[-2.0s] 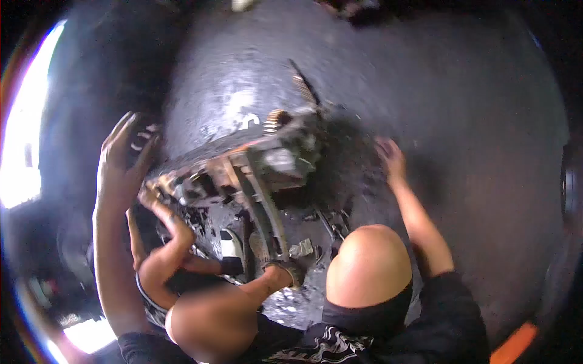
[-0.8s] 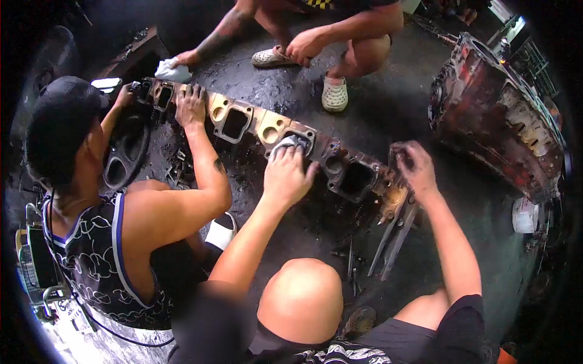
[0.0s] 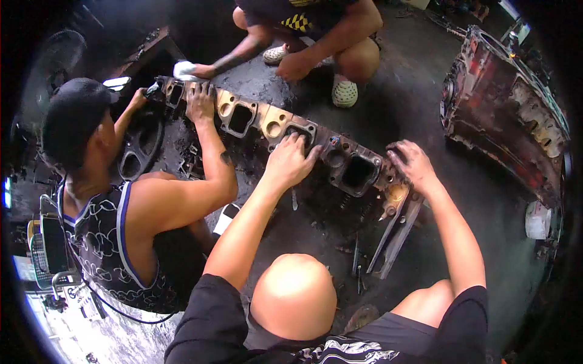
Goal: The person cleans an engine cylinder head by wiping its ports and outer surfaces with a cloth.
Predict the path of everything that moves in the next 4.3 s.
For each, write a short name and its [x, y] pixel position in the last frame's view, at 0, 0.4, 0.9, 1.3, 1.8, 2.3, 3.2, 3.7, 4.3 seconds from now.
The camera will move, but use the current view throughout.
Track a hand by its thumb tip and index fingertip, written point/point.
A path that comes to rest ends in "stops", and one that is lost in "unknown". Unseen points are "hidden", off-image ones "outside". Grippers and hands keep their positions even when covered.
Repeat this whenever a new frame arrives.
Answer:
light grey cleaning cloth: [297, 137] [300, 139] [290, 145] [284, 139] [284, 139] [278, 131] [296, 143] [292, 149] [298, 145]
left hand: [317, 150]/[299, 137] [314, 150]/[299, 135] [285, 148]/[287, 132] [284, 144]/[282, 132] [289, 142]/[282, 134] [274, 143]/[278, 132] [329, 158]/[299, 139] [303, 166]/[288, 145] [321, 149]/[300, 140]
right hand: [391, 154]/[393, 148] [392, 154]/[396, 149] [395, 158]/[396, 159] [396, 159]/[398, 162] [455, 286]/[446, 269] [478, 272]/[483, 257] [394, 160]/[400, 147] [396, 156]/[400, 151] [398, 156]/[400, 151]

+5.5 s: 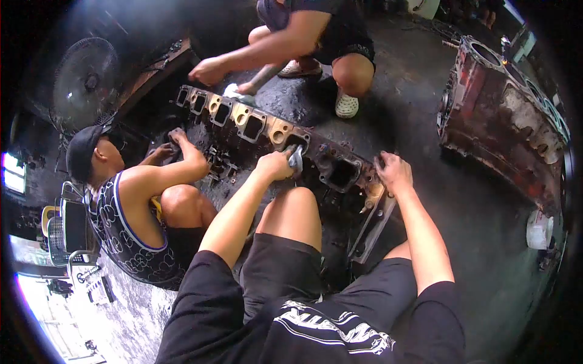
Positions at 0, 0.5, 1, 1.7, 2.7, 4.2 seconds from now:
light grey cleaning cloth: [295, 159] [297, 157] [296, 163] [292, 145] [293, 151] [251, 137]
left hand: [291, 172]/[291, 150] [294, 168]/[297, 148] [296, 150]/[296, 146] [291, 157]/[291, 143] [286, 157]/[287, 148] [231, 129]/[226, 127]

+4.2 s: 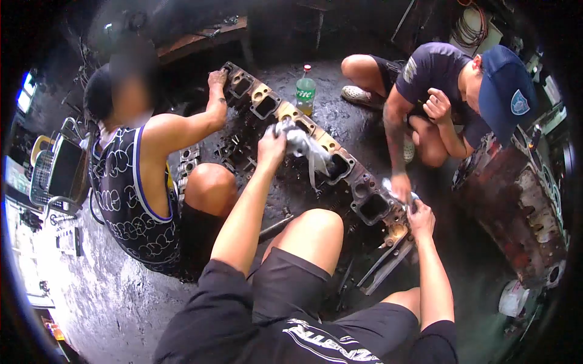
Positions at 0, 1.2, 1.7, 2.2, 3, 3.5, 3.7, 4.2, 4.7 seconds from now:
light grey cleaning cloth: [302, 144] [321, 143] [314, 150] [305, 140] [283, 122] [279, 129] [276, 124] [274, 128] [271, 128]
left hand: [286, 129]/[277, 124] [308, 128]/[304, 123] [296, 136]/[293, 130] [298, 129]/[294, 115] [277, 106]/[270, 104] [273, 111]/[266, 108] [272, 107]/[264, 101] stops
right hand: [408, 205]/[414, 205] [413, 205]/[419, 193] [419, 209]/[426, 199] [429, 213]/[437, 211] [427, 214]/[434, 212] [425, 214]/[431, 212] stops

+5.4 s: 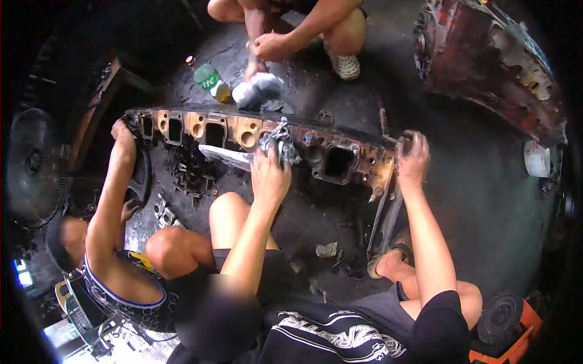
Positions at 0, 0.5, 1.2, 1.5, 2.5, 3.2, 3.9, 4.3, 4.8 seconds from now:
light grey cleaning cloth: [276, 146] [264, 147] [241, 154] [211, 152] [220, 133] [221, 139] [221, 131] [214, 141] [188, 136]
left hand: [281, 163]/[272, 144] [287, 166]/[267, 145] [273, 155]/[268, 140] [195, 154]/[179, 153] [213, 140]/[201, 132] [216, 143]/[205, 130] [217, 136]/[215, 130] [200, 140]/[198, 135] [173, 136]/[169, 135]

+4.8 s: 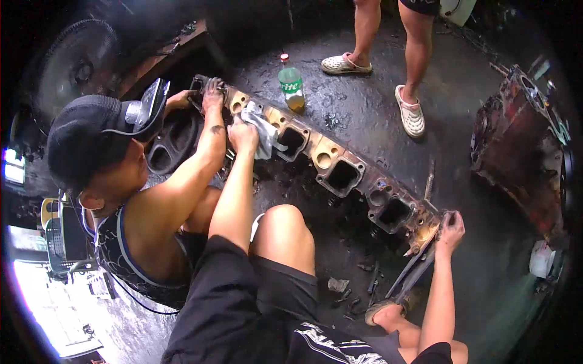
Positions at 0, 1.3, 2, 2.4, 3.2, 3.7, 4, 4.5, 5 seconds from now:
light grey cleaning cloth: [261, 130] [245, 123] [251, 134] [253, 118] [410, 229] [406, 221] [400, 223] [399, 229] [382, 232]
left hand: [247, 123]/[241, 120] [249, 117]/[240, 110] [236, 94]/[230, 84] [234, 95]/[236, 90] [409, 230]/[406, 216] [408, 226]/[406, 214] [410, 220]/[402, 212] [399, 217]/[390, 207] [410, 219]/[402, 211]
right hand: [446, 213]/[451, 213] [447, 212]/[449, 215] [446, 212]/[448, 215] [445, 212]/[446, 212] [437, 206]/[435, 198] [438, 217]/[436, 206] [438, 217]/[437, 206] [436, 209]/[434, 198] [435, 211]/[433, 198]

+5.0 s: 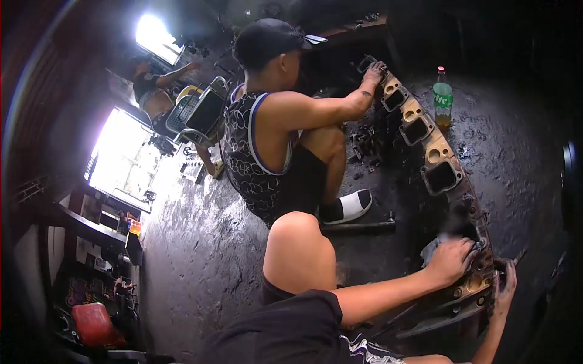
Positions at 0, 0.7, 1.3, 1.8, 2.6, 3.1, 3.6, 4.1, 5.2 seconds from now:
light grey cleaning cloth: [443, 249] [463, 264] [439, 217] [457, 236] [456, 222] stops
left hand: [473, 254]/[471, 244] [477, 249]/[466, 250] [421, 185]/[423, 189] [466, 259]/[466, 247] [465, 250]/[469, 238] [464, 249]/[468, 236] [465, 248]/[467, 230] [467, 246]/[469, 238] [472, 249]/[467, 246]

